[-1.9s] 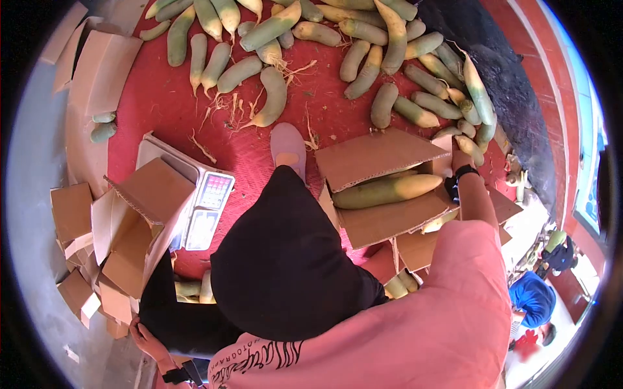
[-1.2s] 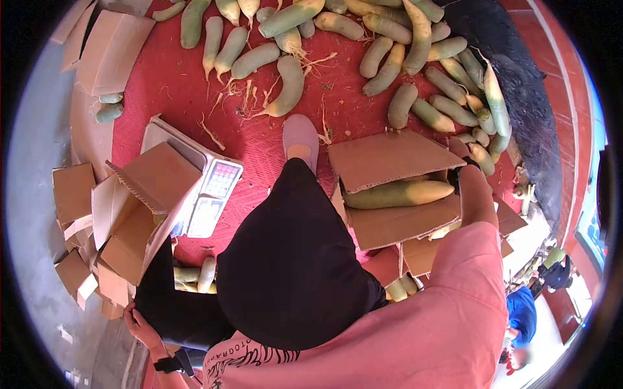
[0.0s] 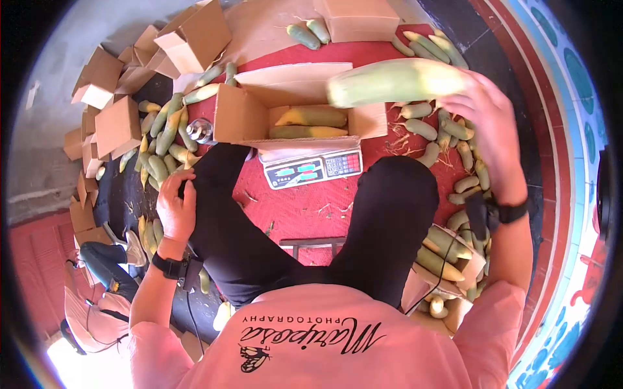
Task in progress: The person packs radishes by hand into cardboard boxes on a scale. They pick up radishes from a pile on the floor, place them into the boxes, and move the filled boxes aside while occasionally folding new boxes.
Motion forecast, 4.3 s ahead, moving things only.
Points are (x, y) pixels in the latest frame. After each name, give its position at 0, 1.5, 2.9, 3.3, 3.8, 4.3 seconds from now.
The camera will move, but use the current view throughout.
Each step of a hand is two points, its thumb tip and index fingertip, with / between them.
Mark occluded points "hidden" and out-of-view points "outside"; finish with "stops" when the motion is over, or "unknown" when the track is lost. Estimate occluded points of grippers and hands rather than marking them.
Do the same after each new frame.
green and yellow radish: (399, 83) (305, 136) stops
green and yellow radish: hidden (484, 224) (460, 159) (387, 84) (315, 124) (315, 124)
left hand: (187, 184)/(190, 179) (201, 161)/(202, 156) (199, 167)/(203, 161) (192, 176)/(196, 170) (191, 174)/(197, 168) (205, 157)/(209, 152)
right hand: (469, 79)/(454, 73) (465, 219)/(472, 214) (478, 155)/(478, 150) (431, 80)/(421, 71) (430, 130)/(430, 136) (473, 189)/(474, 189)

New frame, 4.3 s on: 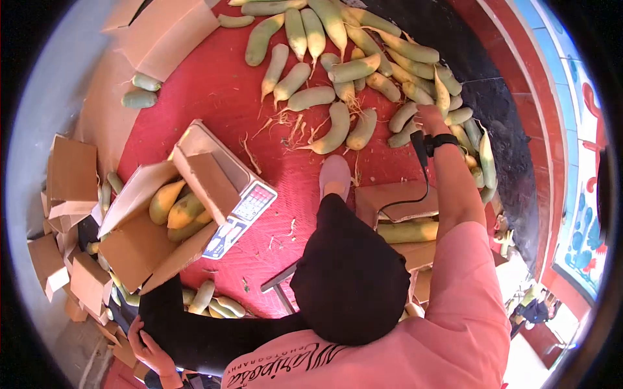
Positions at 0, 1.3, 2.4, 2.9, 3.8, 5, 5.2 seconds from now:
curved green and yellow radish: (441, 97) (345, 55) (171, 213) stops
long curved radish with a thin root: hidden hidden (429, 70) (412, 69) (158, 232) (169, 243) (169, 243)
right hand: (417, 114)/(418, 113) (362, 104)/(353, 89) (416, 81)/(425, 73) (415, 98)/(423, 88) (176, 228)/(151, 203) (402, 87)/(408, 76) (396, 97)/(404, 82)

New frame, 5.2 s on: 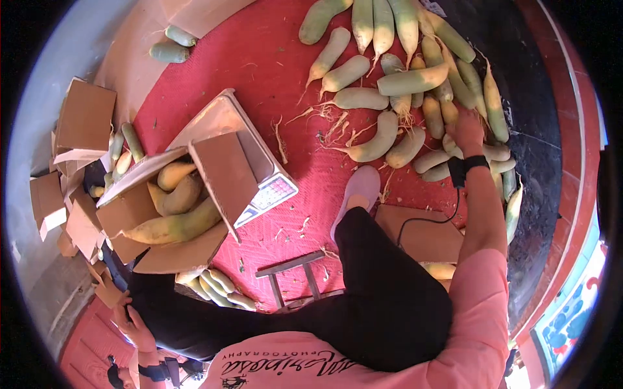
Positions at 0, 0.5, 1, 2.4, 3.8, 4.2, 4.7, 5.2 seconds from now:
large green and yellow radish: (470, 89) (469, 132) (106, 251) (150, 188) (157, 179) stops
left hand: (128, 308)/(128, 299) (134, 321)/(133, 316) (136, 332)/(135, 329) stops
right hand: (451, 124)/(463, 111) (493, 174)/(502, 137) (93, 304)/(89, 278) (145, 229)/(147, 212) (226, 331)/(219, 328) (225, 328)/(224, 324) (216, 331)/(216, 327) (170, 263)/(170, 243)

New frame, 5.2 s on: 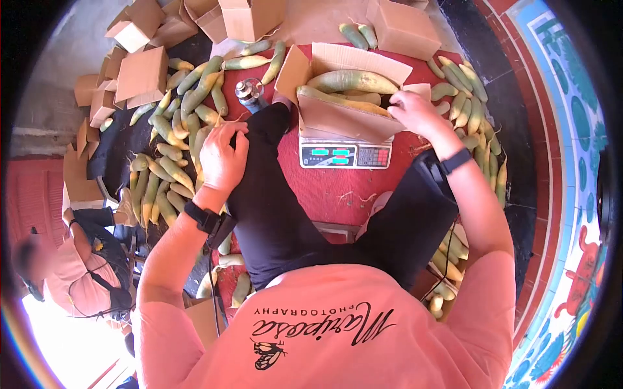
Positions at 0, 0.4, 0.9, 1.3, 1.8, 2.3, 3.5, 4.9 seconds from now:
open cardboard box: (350, 92) (350, 92) (350, 92) (350, 92) (350, 92) (350, 92) (352, 94) (468, 357)
long curved radish with a thin root: (343, 101) (343, 100) (470, 93) (452, 170) (467, 170) stops
left hand: (241, 133)/(243, 130) (239, 131)/(242, 128) (241, 131)/(246, 127) (247, 129)/(252, 125) (248, 130)/(252, 127) (246, 131)/(251, 128) (292, 70)/(289, 76) (477, 324)/(472, 316)
right hand: (392, 108)/(395, 102) (369, 104)/(373, 102) (493, 125)/(483, 131) (461, 183)/(454, 184) (427, 209)/(429, 209) (419, 227)/(425, 221) (412, 117)/(410, 121) (452, 388)/(453, 384)

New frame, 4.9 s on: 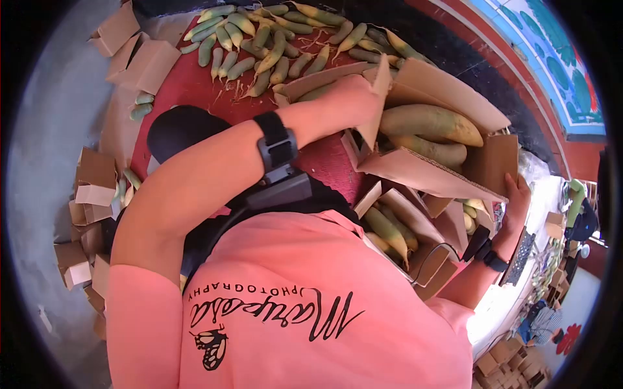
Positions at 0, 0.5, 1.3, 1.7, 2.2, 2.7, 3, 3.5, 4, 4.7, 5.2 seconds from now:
open cardboard box: (438, 136) (457, 145) (437, 125) (434, 120) (353, 125) stops
left hand: (374, 105)/(366, 109) (409, 121)/(406, 116) (285, 89)/(295, 86) (170, 95)/(189, 91) (111, 161)/(120, 152) (124, 242)/(116, 237) (123, 246)/(113, 242) (125, 239)/(117, 235) (122, 231)/(118, 225) (101, 220)/(101, 216) (103, 216)/(103, 213)
right hand: (508, 175)/(505, 170) (515, 181)/(511, 179) (508, 129)/(506, 129) (506, 116)/(508, 116) (431, 76)/(428, 63) (180, 98)/(171, 85) (126, 153)/(119, 145) (123, 119)/(123, 111) (146, 90)/(149, 87) (150, 94)/(143, 88) (147, 86)/(137, 79)

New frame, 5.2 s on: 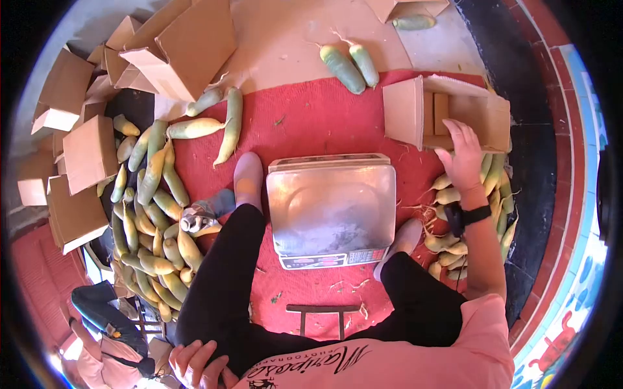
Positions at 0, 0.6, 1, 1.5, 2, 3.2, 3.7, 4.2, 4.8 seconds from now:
open cardboard box: (448, 114) (424, 175) (360, 236) (359, 230) (357, 239) stops
long curved radish with a thin root: (472, 245) (472, 245) (472, 245) (472, 245) hidden (509, 259) (360, 243) (349, 214) (349, 214)
left hand: (223, 366)/(222, 357) (243, 379)/(244, 373) (256, 383)/(256, 377) (265, 381)/(261, 373) (272, 380)/(268, 372) (270, 382)/(270, 377) (262, 388)/(263, 385) outside/(260, 384) (266, 386)/(264, 380)
right hand: (437, 147)/(449, 119) (427, 252)/(437, 243) (350, 309)/(353, 302) (412, 289)/(413, 285) (490, 247)/(497, 238) (507, 300)/(520, 271) (392, 278)/(378, 261) (489, 272)/(489, 258) (424, 266)/(428, 264)

